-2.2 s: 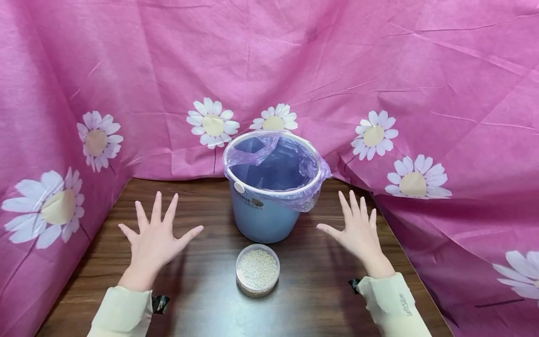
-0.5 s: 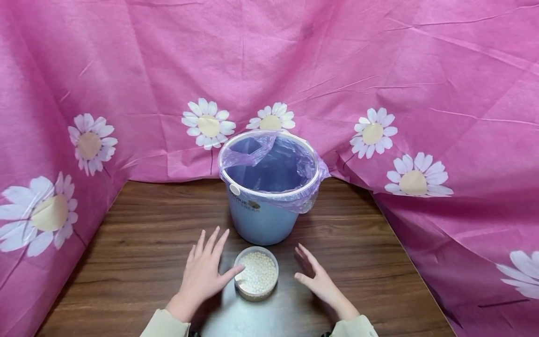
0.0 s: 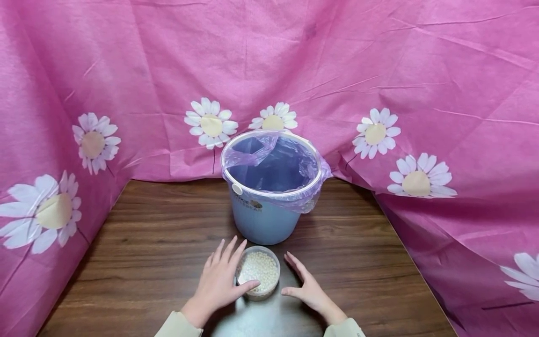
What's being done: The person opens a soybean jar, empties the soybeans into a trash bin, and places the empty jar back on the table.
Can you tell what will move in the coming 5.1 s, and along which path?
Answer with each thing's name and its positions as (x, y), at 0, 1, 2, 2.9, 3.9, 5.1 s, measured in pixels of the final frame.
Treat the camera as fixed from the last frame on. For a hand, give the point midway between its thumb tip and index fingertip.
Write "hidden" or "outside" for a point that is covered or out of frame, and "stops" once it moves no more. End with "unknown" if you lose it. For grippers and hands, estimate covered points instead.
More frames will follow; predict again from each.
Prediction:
clear round plastic jar: (258, 275) (260, 275) (263, 269) (265, 266) (267, 271) (271, 263)
clear round plastic lid: (258, 270) (260, 270) (263, 265) (265, 261) (267, 267) (270, 259)
left hand: (256, 264) (265, 275) (269, 273) (270, 267) (265, 272) (269, 276)
right hand: (290, 275) (275, 280) (273, 273) (274, 271) (280, 275) (287, 269)

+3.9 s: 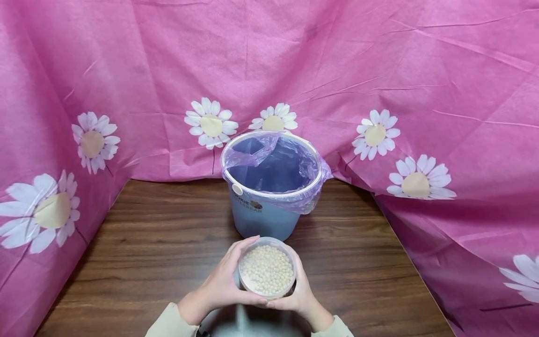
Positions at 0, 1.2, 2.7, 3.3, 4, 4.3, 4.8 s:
clear round plastic jar: (267, 271) (271, 264) (273, 262) (277, 258) (277, 256) (279, 256) (286, 252)
clear round plastic lid: (267, 268) (270, 260) (267, 254) (250, 245) (237, 244) (240, 244) (240, 257)
left hand: (265, 272) (269, 276) (265, 267) (245, 252) (235, 247) (229, 245) (224, 250)
right hand: (280, 276) (287, 270) (280, 264) (285, 264) (287, 264) (288, 263) (297, 258)

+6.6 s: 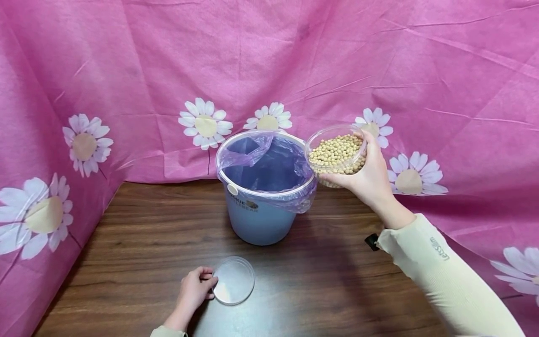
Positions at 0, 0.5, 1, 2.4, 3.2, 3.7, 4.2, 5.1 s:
clear round plastic jar: (336, 155) (332, 151) (328, 151) (323, 146) (322, 146) (322, 144) (321, 143) (320, 139)
left hand: (218, 279) (218, 280) (218, 257) (228, 176) stops
right hand: (345, 152) (341, 147) (338, 147) (332, 144) (332, 143) stops

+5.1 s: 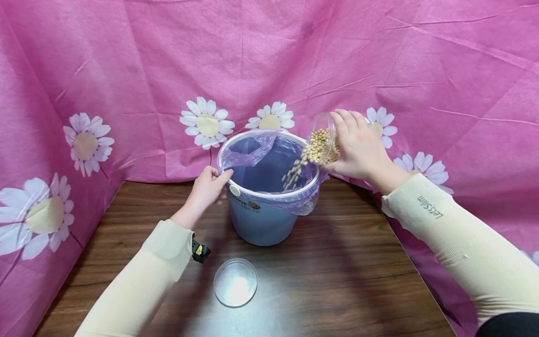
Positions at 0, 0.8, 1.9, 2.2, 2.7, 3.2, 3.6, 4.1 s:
clear round plastic jar: (324, 139) (323, 138) (319, 139) (318, 138) (315, 138) (313, 138) (310, 138) (308, 140)
right hand: (334, 140) (332, 140) (329, 141) (327, 140) (322, 142) (323, 138) (319, 139) (316, 137)

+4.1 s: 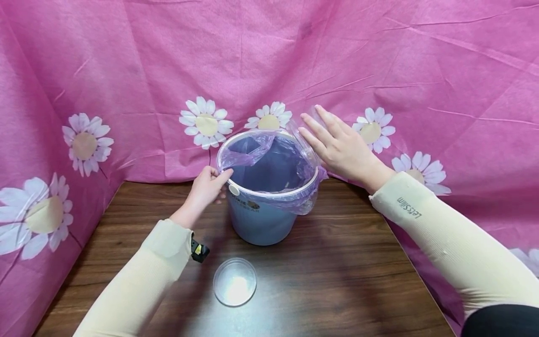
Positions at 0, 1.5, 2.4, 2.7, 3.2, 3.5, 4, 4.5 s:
clear round plastic jar: (307, 139) (316, 130) (328, 156) (333, 177) (343, 210) (335, 229) (320, 249) (309, 258)
left hand: (230, 174) (230, 173) (226, 179) (227, 182) (224, 192) (223, 197) (223, 208) (221, 221)
right hand: (315, 137) (327, 134) (341, 159) (346, 182) (356, 218) (348, 237) (331, 254) (321, 263)

